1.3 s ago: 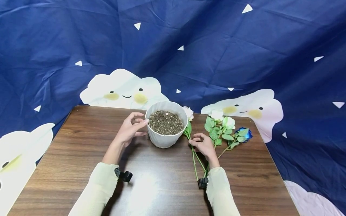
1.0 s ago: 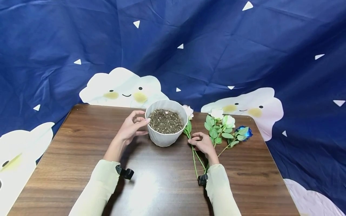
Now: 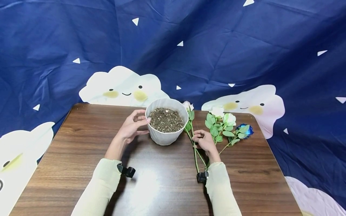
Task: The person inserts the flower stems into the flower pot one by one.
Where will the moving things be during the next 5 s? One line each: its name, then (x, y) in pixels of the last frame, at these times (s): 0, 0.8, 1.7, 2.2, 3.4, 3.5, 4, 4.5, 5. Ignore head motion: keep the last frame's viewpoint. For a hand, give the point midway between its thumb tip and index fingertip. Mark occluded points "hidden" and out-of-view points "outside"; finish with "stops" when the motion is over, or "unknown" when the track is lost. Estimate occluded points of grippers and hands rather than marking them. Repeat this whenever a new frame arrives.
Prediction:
pale pink rose: (192, 127) (195, 118) (198, 113) (204, 108) (210, 94) (210, 93) (215, 87) (203, 76) (189, 73)
right hand: (197, 136) (196, 130) (197, 124) (200, 116) (204, 100) (204, 99) (200, 94) (191, 87) (183, 87)

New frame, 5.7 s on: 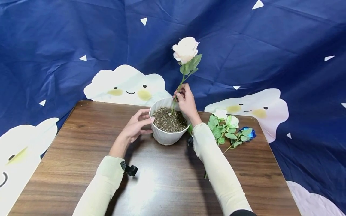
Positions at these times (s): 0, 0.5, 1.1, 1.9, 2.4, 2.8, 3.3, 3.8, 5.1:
pale pink rose: (184, 76) (180, 79) (179, 79) (177, 76) stops
right hand: (182, 91) (179, 94) (178, 95) (193, 91) (204, 100) (204, 112) (204, 124) (198, 133) (199, 129)

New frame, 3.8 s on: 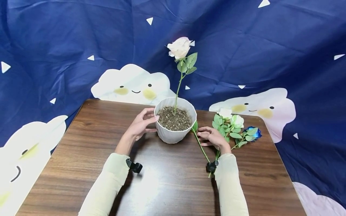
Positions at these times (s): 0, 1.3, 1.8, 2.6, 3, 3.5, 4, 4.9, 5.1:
right hand: (202, 132) (204, 128) (205, 123) (212, 114) (216, 111) (220, 106) (221, 102) (214, 93) (209, 94)

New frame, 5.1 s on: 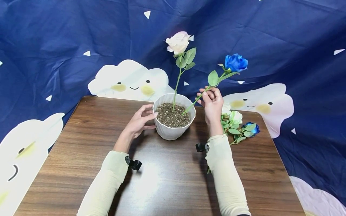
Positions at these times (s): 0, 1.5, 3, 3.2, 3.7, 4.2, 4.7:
right hand: (208, 89) (188, 94) (194, 94) (199, 96) (214, 104) (236, 121) (241, 141)

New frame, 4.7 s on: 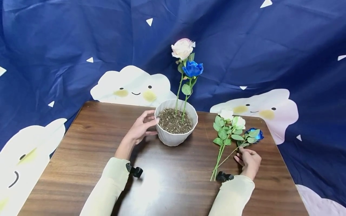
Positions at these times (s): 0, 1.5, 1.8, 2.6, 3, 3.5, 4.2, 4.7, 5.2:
right hand: (245, 148) (244, 143) (242, 138) (241, 124) (241, 117) (238, 108) (235, 96) (218, 95) (201, 97)

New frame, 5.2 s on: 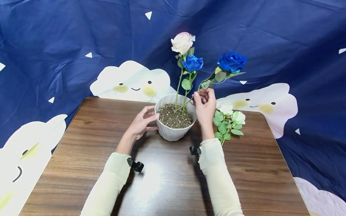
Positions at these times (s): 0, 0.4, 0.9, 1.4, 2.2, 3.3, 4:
right hand: (201, 92) (188, 94) (181, 94) (178, 95) (180, 94) (223, 100) (237, 119)

